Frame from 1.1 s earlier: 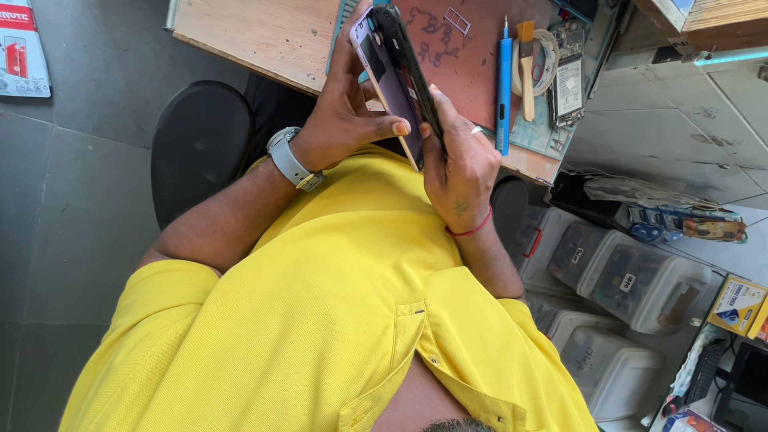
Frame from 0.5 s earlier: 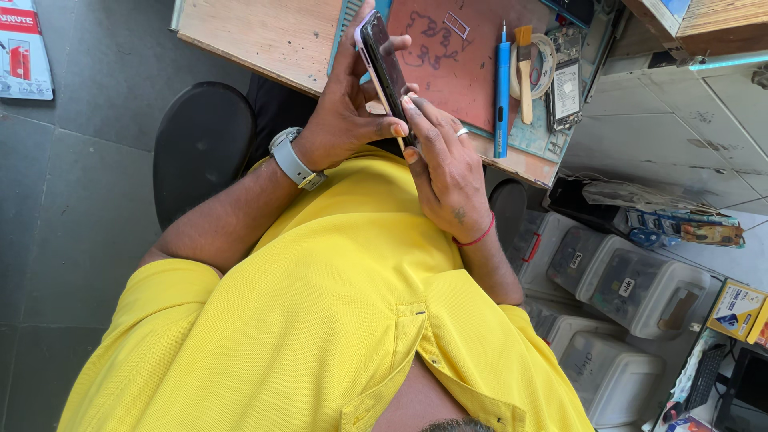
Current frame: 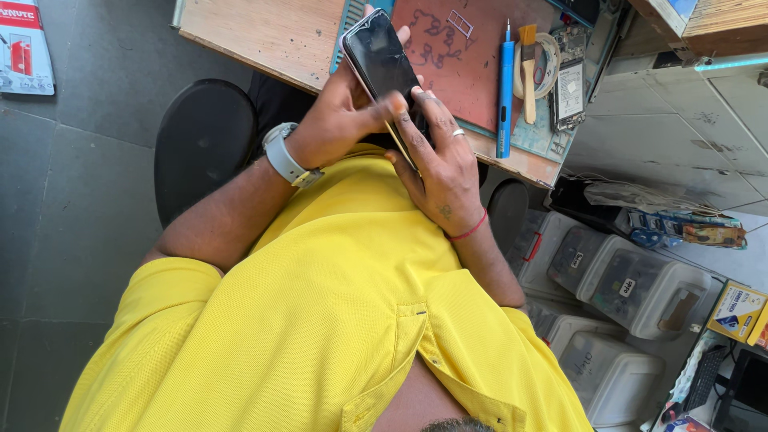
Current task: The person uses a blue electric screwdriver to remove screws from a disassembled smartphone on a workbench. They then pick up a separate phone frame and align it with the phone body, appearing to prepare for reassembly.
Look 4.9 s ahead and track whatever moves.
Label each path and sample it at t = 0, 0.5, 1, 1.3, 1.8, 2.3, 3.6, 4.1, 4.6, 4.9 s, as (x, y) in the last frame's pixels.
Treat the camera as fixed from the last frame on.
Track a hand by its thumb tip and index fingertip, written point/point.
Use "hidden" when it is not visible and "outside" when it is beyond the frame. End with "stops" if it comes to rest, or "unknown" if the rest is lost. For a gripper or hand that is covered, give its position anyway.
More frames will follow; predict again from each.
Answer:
black smartphone body with cracked screen: (390, 82) (405, 99) (421, 132) (455, 136) (481, 134) (469, 129) (489, 109) (491, 131) (506, 144) (508, 148)
lavender phone back frame: (377, 94) (431, 78) (434, 114) (468, 118) (490, 119) (475, 115) (507, 77) (481, 146) (499, 156) (500, 163)
left hand: (393, 98)/(390, 34) (366, 66)/(387, 60) (412, 96)/(421, 84) (455, 121)/(462, 100) (459, 107)/(459, 86) (443, 107)/(439, 85) (478, 113)/(468, 44) (467, 150)/(469, 120) (474, 170)/(481, 132) (482, 168)/(486, 142)
right hand: (393, 152)/(399, 104) (446, 122)/(451, 87) (452, 150)/(461, 127) (480, 152)/(493, 133) (529, 167)/(540, 130) (523, 158)/(528, 140) (536, 153)/(549, 130) (515, 175)/(531, 144) (537, 179)/(535, 158) (510, 176)/(533, 166)

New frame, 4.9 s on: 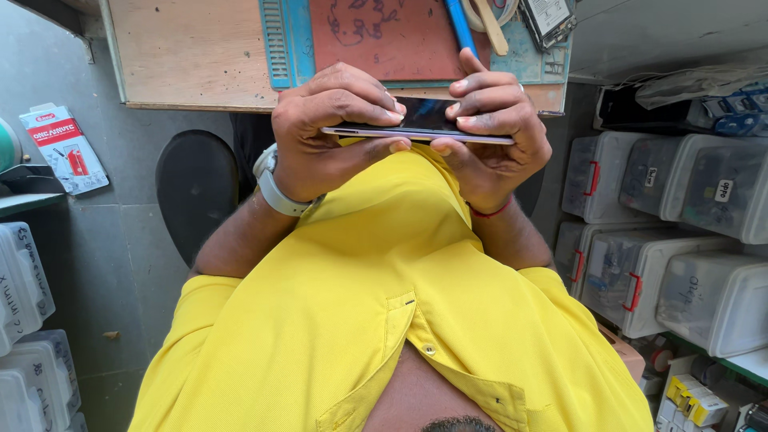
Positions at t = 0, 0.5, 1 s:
black smartphone body with cracked screen: (422, 116) (423, 122) (396, 104)
lavender phone back frame: (419, 136) (423, 138) (392, 132)
left hand: (405, 147)/(392, 119) (393, 152)/(390, 121) (375, 110)/outside
right hand: (433, 147)/(462, 125) (448, 147)/(474, 130) (417, 154)/(450, 138)

